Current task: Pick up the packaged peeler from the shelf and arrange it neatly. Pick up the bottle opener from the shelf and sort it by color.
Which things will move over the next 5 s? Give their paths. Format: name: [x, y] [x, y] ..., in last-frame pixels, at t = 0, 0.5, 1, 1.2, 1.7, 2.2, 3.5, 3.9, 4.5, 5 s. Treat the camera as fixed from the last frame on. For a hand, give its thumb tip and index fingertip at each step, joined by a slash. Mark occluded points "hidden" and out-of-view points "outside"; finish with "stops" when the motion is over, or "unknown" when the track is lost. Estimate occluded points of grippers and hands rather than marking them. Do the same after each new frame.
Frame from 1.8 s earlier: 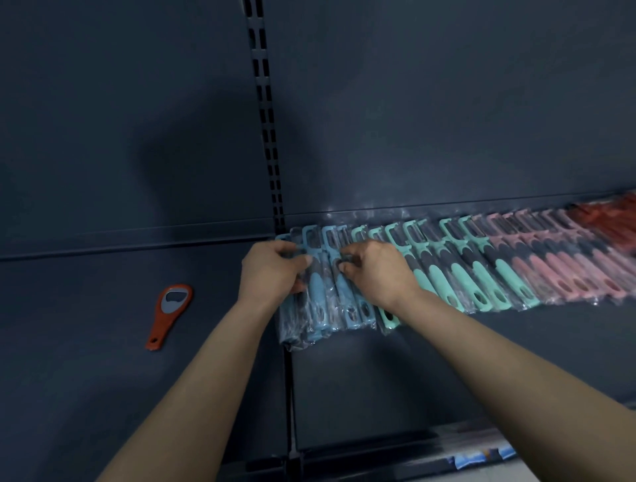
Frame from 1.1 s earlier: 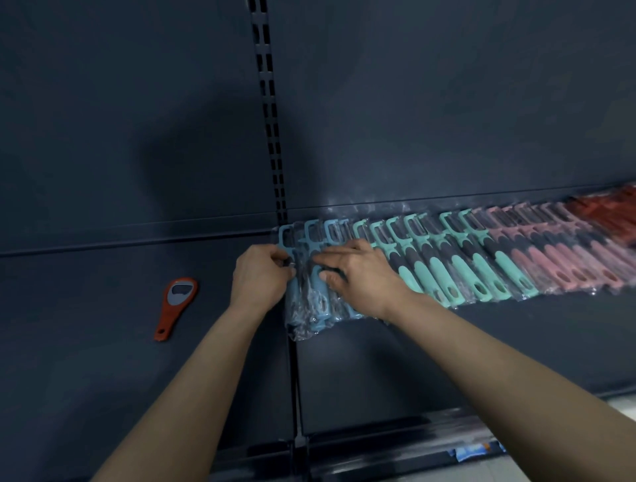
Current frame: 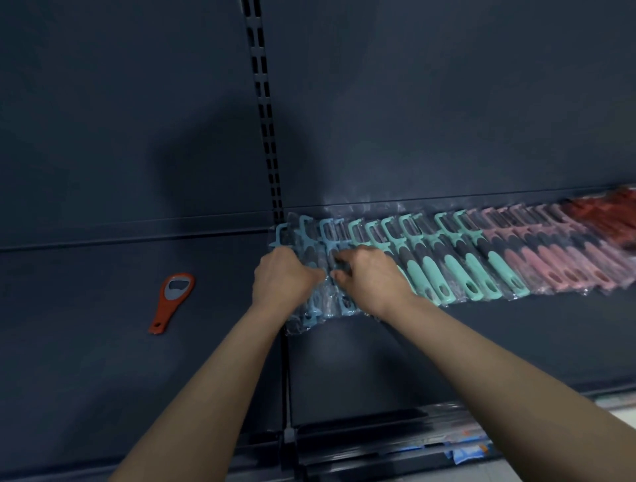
blue packaged peelers: [308, 274] [299, 278] [300, 277] [300, 277] [301, 278] [325, 273] [269, 274] stops
left hand: [320, 271]/[308, 280] [305, 271]/[289, 280] [301, 272]/[292, 248] [302, 272]/[292, 248] [297, 261]/[289, 248] [332, 258]/[334, 246] outside outside outside outside
right hand: [334, 266]/[337, 260] [332, 264]/[333, 254] [333, 267]/[334, 259] [334, 265]/[336, 263] [353, 265]/[345, 266] [389, 270]/[393, 272] outside outside outside outside

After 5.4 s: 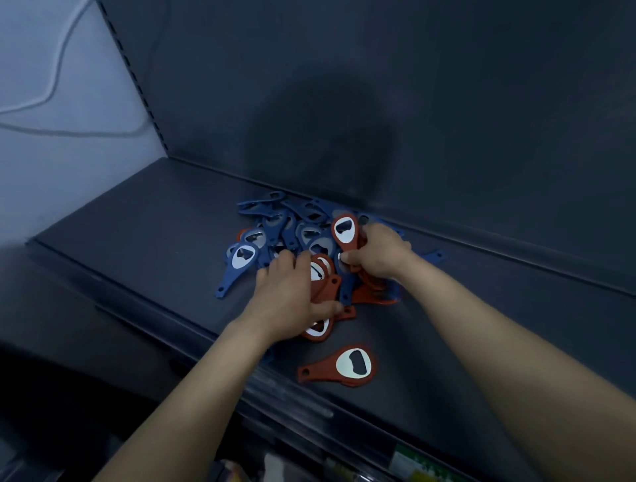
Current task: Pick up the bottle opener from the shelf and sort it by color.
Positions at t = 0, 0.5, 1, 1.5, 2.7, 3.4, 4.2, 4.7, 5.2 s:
small bunch of red bottle openers: [348, 241] [369, 238] [446, 247] [635, 324] outside outside outside outside outside
bunch of red bottle openers: [322, 290] [325, 283] [384, 250] [578, 310] outside outside outside outside outside
left hand: [342, 301]/[311, 245] [331, 296]/[320, 286] [405, 260]/[400, 249] [610, 354]/[592, 332] outside outside outside outside outside
right hand: [342, 258]/[354, 253] [353, 227]/[352, 228] [437, 232]/[433, 230] [625, 308]/[619, 300] outside outside outside outside outside

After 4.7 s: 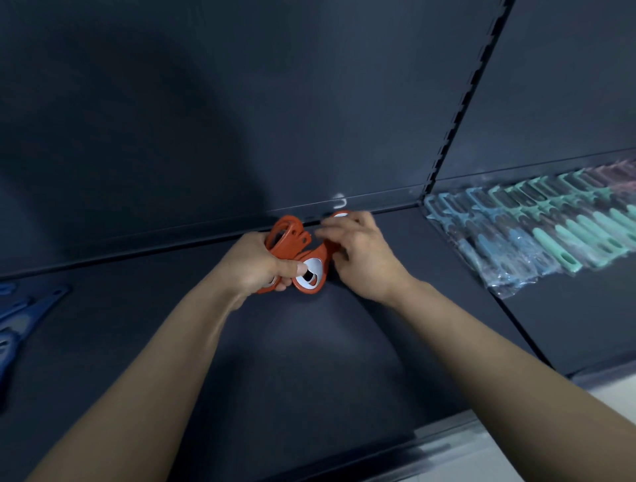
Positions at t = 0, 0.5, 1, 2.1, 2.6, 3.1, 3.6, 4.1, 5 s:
bunch of red bottle openers: [289, 248] [264, 217] [260, 241] [251, 266] [245, 252] [236, 262] [227, 271] [228, 271] [262, 289]
red bottle opener: [313, 268] [313, 249] [315, 247] [314, 232] stops
red bottle opener: hidden hidden hidden [253, 271] [254, 254] [277, 253] [277, 253] [281, 242] [273, 235]
left hand: [306, 271]/[297, 263] [284, 232]/[279, 225] [265, 259]/[264, 245] [273, 275]/[263, 254] [251, 236]/[248, 249] [238, 267]/[235, 261] [227, 276]/[227, 268] [231, 277]/[228, 271] [259, 293]/[261, 289]
right hand: [343, 250]/[318, 225] [326, 259]/[338, 260] [325, 253]/[336, 252] [277, 270]/[259, 231] [265, 268]/[276, 262] [291, 262]/[302, 267] [283, 264]/[305, 262] [292, 257]/[307, 257] [263, 266]/[249, 243]

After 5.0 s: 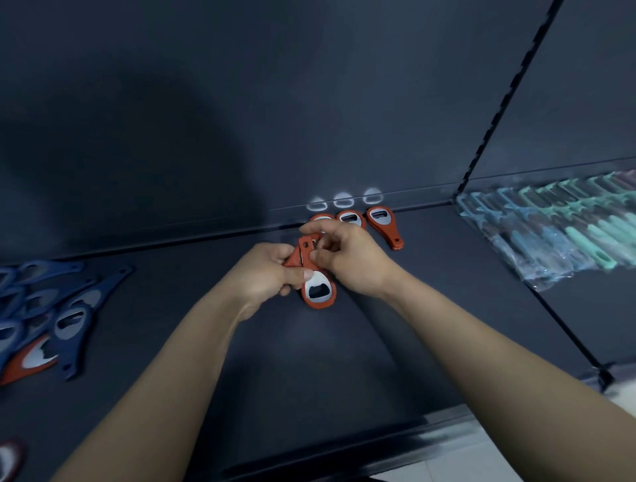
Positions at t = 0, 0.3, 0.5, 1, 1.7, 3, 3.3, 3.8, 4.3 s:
bunch of red bottle openers: [311, 272] [305, 280] [296, 286] [292, 285] [289, 254] [300, 229] [299, 235] stops
left hand: [309, 276]/[310, 272] [285, 284]/[281, 269] [270, 295]/[265, 272] [268, 295]/[266, 282] [287, 271]/[277, 268] [338, 251]/[333, 244] [353, 253]/[343, 240] [335, 252]/[338, 245] [227, 310]/[230, 299]
right hand: [313, 252]/[300, 230] [305, 257]/[291, 246] [289, 267]/[273, 265] [312, 242]/[297, 246] [329, 241]/[342, 239] [388, 225]/[393, 216] [392, 241]/[401, 236] [383, 236]/[395, 232] [272, 282]/[271, 262]

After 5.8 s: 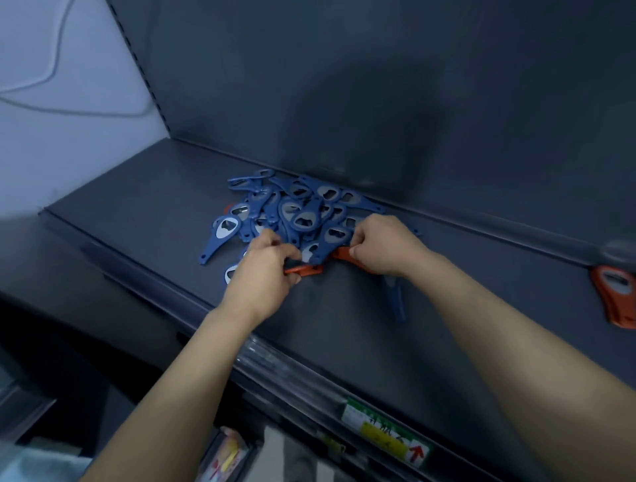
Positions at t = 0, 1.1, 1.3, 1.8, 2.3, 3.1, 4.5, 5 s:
red bottle opener: [347, 255] [345, 238] [321, 240] [292, 214] [316, 213] [290, 203] [573, 276] [587, 275]
red bottle openers: [298, 268] [278, 264] [278, 274] [206, 217] [223, 188] [156, 159] [509, 252] [537, 241]
red bottle opener: [228, 210] [228, 210] [228, 210] hidden hidden [198, 183] [501, 298] [539, 287]
left hand: [297, 274]/[298, 257] [292, 283]/[297, 277] [291, 307]/[294, 279] [215, 230]/[216, 223] [231, 212]/[231, 210] [192, 186]/[190, 179] [483, 282]/[489, 279] [511, 265]/[520, 260]
right hand: [342, 246]/[355, 254] [345, 242]/[351, 241] [311, 246]/[318, 245] [287, 212]/[291, 221] [306, 196]/[302, 184] [303, 187]/[305, 182] [560, 278]/[586, 302] [544, 306]/[544, 282]

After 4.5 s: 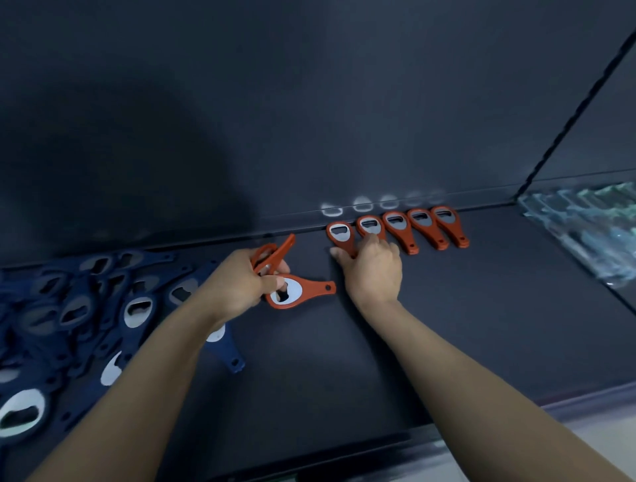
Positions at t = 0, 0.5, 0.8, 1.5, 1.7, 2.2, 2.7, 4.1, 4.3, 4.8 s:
red bottle opener: [343, 238] [347, 236] [347, 236] [341, 236] [338, 238] [376, 275] [491, 271] [499, 269] [496, 267] [493, 268]
red bottle openers: [272, 255] [282, 234] [295, 230] [288, 239] [286, 240] [332, 265] [414, 282] [440, 277] [446, 273] [458, 276]
red bottle opener: [296, 291] [317, 265] [331, 261] [340, 234] [337, 236] [375, 274] [488, 269] stops
left hand: [283, 282]/[286, 276] [299, 253]/[302, 247] [311, 244]/[313, 242] [301, 251]/[301, 253] [299, 253]/[301, 255] [350, 273]/[338, 269] [430, 293]/[419, 288] [436, 296]/[432, 294] [446, 282]/[439, 287] [489, 289]/[446, 275]
right hand: [338, 244]/[362, 252] [332, 276]/[326, 255] [350, 268]/[347, 256] [336, 244]/[361, 252] [347, 249]/[359, 252] [385, 291]/[405, 296] [495, 288]/[518, 300] [460, 290]/[487, 301] [493, 288]/[493, 294] [487, 284]/[506, 278]

